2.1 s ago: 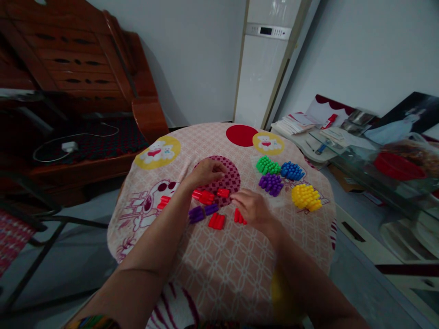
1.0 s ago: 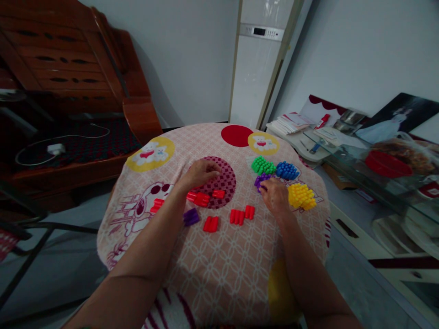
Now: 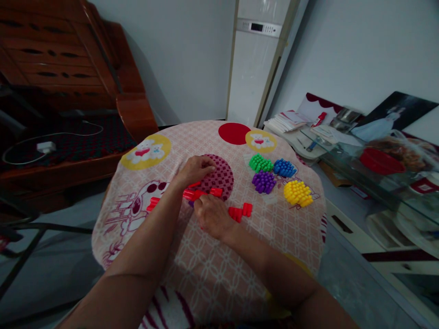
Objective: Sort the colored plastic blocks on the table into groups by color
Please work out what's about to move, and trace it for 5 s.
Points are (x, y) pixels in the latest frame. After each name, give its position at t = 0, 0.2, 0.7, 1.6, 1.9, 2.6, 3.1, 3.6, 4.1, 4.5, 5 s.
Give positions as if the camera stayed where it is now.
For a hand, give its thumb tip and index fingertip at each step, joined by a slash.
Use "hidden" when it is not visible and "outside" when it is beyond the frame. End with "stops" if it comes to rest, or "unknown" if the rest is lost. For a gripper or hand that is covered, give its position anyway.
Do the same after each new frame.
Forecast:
purple block: (192, 203) (201, 199) (276, 197) hidden hidden hidden hidden hidden hidden hidden hidden
red block: (153, 204) (153, 204) (153, 204) (153, 204) (153, 204) (161, 203) (167, 202) (250, 209) (269, 205) stops
left hand: (213, 169)/(214, 170) (213, 169)/(214, 170) (215, 169)/(217, 170) (180, 168)/(184, 162) (183, 172)/(186, 162) (191, 182)/(197, 173) (171, 202)/(171, 199) (246, 208)/(250, 205) (218, 189)/(223, 183) (218, 194)/(221, 187) (220, 198)/(223, 192)
right hand: (197, 208)/(195, 211) (207, 200)/(207, 204) (280, 195)/(278, 198) (274, 201)/(271, 205) (259, 210)/(254, 207) (259, 211)/(253, 209) (257, 209)/(252, 210) (254, 213)/(248, 209) (272, 209)/(271, 208) (272, 211)/(272, 210) (271, 208)/(270, 203)

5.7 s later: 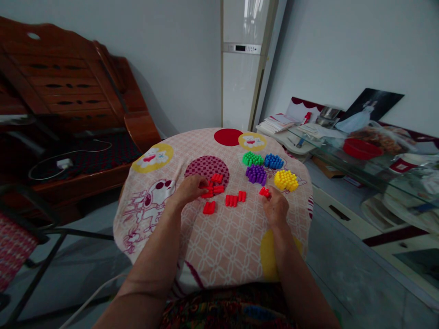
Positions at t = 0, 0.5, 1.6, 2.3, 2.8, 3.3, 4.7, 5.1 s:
red block: (217, 178) (217, 178) (217, 178) (217, 178) (217, 178) hidden (258, 190) hidden
red block: (207, 191) (256, 192) (256, 185) (258, 188) (262, 192) hidden hidden hidden
left hand: (205, 189)/(205, 188) (251, 194)/(256, 193) (253, 190)/(259, 185) (260, 190)/(261, 188) (258, 194)/(260, 195) (227, 174)/(228, 169) (254, 192)/(259, 186) (208, 180)/(211, 175)

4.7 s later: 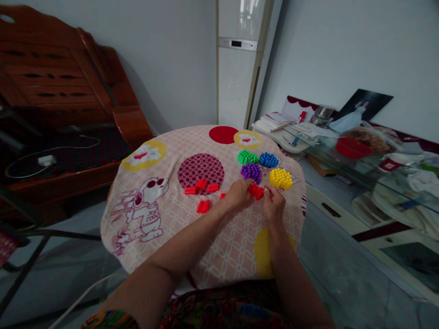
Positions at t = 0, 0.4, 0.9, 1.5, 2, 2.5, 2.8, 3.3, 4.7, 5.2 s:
red three-peg block: (203, 207) (203, 207) (203, 207) (203, 207) (203, 207) (203, 207) (203, 207) (203, 207) (209, 204) (244, 194)
red three-peg block: (223, 196) (223, 196) (223, 196) (223, 196) (223, 196) (223, 196) (232, 196) (254, 189) hidden hidden
red block: (201, 185) (201, 185) (202, 186) (255, 191) (258, 193) hidden hidden hidden hidden hidden
left hand: (249, 191)/(254, 185) (202, 178)/(205, 174) (202, 184)/(205, 179) (253, 198)/(253, 195) (261, 199)/(257, 195) (221, 204)/(224, 197) (228, 196)/(232, 193) (254, 189)/(253, 187) (208, 211)/(210, 205) (243, 195)/(243, 194)
right hand: (267, 190)/(262, 188) (266, 190)/(262, 188) (266, 190)/(262, 188) (266, 190)/(262, 188) (267, 189)/(261, 187) (267, 189)/(261, 190) (267, 189)/(261, 190) (272, 189)/(269, 187) (272, 190)/(267, 196) (272, 191)/(266, 195)

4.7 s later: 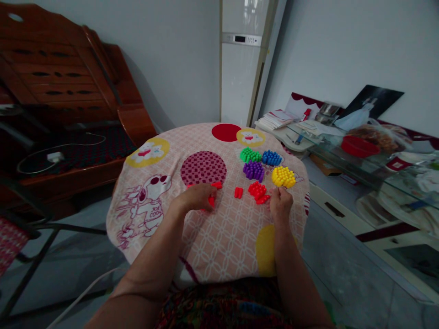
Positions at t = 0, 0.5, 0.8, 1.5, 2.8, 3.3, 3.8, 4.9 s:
red three-peg block: (211, 201) (246, 192) hidden hidden hidden hidden hidden hidden
red two-peg block: (239, 192) (245, 198) (249, 197) hidden hidden hidden hidden hidden
red two-peg block: (217, 186) (217, 186) (217, 186) (217, 186) (245, 191) (246, 187) (238, 193) (246, 183)
left hand: (210, 208)/(213, 202) (245, 192)/(245, 191) (249, 193)/(249, 192) (255, 203)/(249, 201) (244, 195)/(246, 191) (242, 193)/(248, 185) (237, 197)/(238, 193) (241, 183)/(250, 184)

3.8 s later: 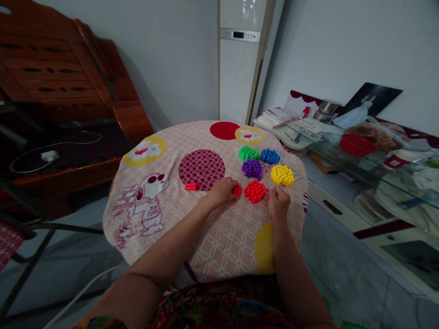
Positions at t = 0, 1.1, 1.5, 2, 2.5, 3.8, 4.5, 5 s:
red two-peg block: (237, 191) (245, 181) (247, 183) hidden hidden hidden hidden hidden
red two-peg block: (191, 186) (191, 186) (191, 186) (194, 187) (222, 182) hidden hidden hidden
bunch of yellow blocks: (282, 175) (282, 175) (282, 175) (282, 175) (282, 175) (268, 173) (221, 172) (221, 172)
bunch of green blocks: (249, 154) (249, 154) (249, 154) (249, 154) (249, 154) (249, 154) (244, 148) (231, 152)
bunch of blue blocks: (270, 156) (270, 156) (270, 156) (270, 156) (270, 156) (270, 156) (271, 152) (249, 166)
bunch of purple blocks: (252, 169) (252, 169) (252, 169) (252, 169) (252, 169) (251, 167) (221, 157) (220, 160)
bunch of red blocks: (255, 191) (255, 191) (255, 191) (255, 191) (255, 191) (253, 186) (202, 167) (202, 170)
left hand: (235, 195)/(237, 191) (240, 181)/(249, 182) (244, 184)/(253, 181) (201, 183)/(206, 177) (220, 179)/(223, 180) (253, 193)/(259, 185) (200, 154)/(198, 149) (204, 155)/(203, 152)
right hand: (271, 188)/(267, 194) (271, 188)/(267, 196) (270, 188)/(267, 197) (270, 188)/(268, 198) (270, 188)/(268, 198) (274, 164)/(271, 166) (238, 150)/(235, 145) (236, 153)/(235, 151)

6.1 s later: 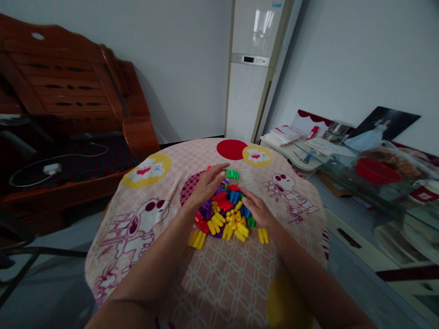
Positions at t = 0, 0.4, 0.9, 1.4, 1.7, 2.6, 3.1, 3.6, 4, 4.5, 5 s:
bunch of yellow blocks: (228, 225) (225, 225) (214, 213) (214, 213) hidden hidden hidden hidden hidden hidden hidden
left hand: (226, 173)/(230, 165) (224, 243)/(224, 208) (204, 194)/(214, 182) (219, 187)/(228, 174) (243, 218)/(249, 196) (205, 177)/(206, 170) (219, 195)/(215, 182) (212, 189)/(214, 180) (209, 188)/(210, 178) (210, 187)/(211, 179) (245, 207)/(247, 209)
right hand: (245, 199)/(239, 189) (232, 214)/(237, 194) (234, 169)/(233, 166) (234, 179)/(229, 188) (254, 179)/(246, 184) (238, 187)/(234, 194) (233, 187)/(228, 188) (233, 190)/(234, 198) (230, 192)/(230, 187) (228, 195)/(228, 193) (253, 176)/(254, 174)

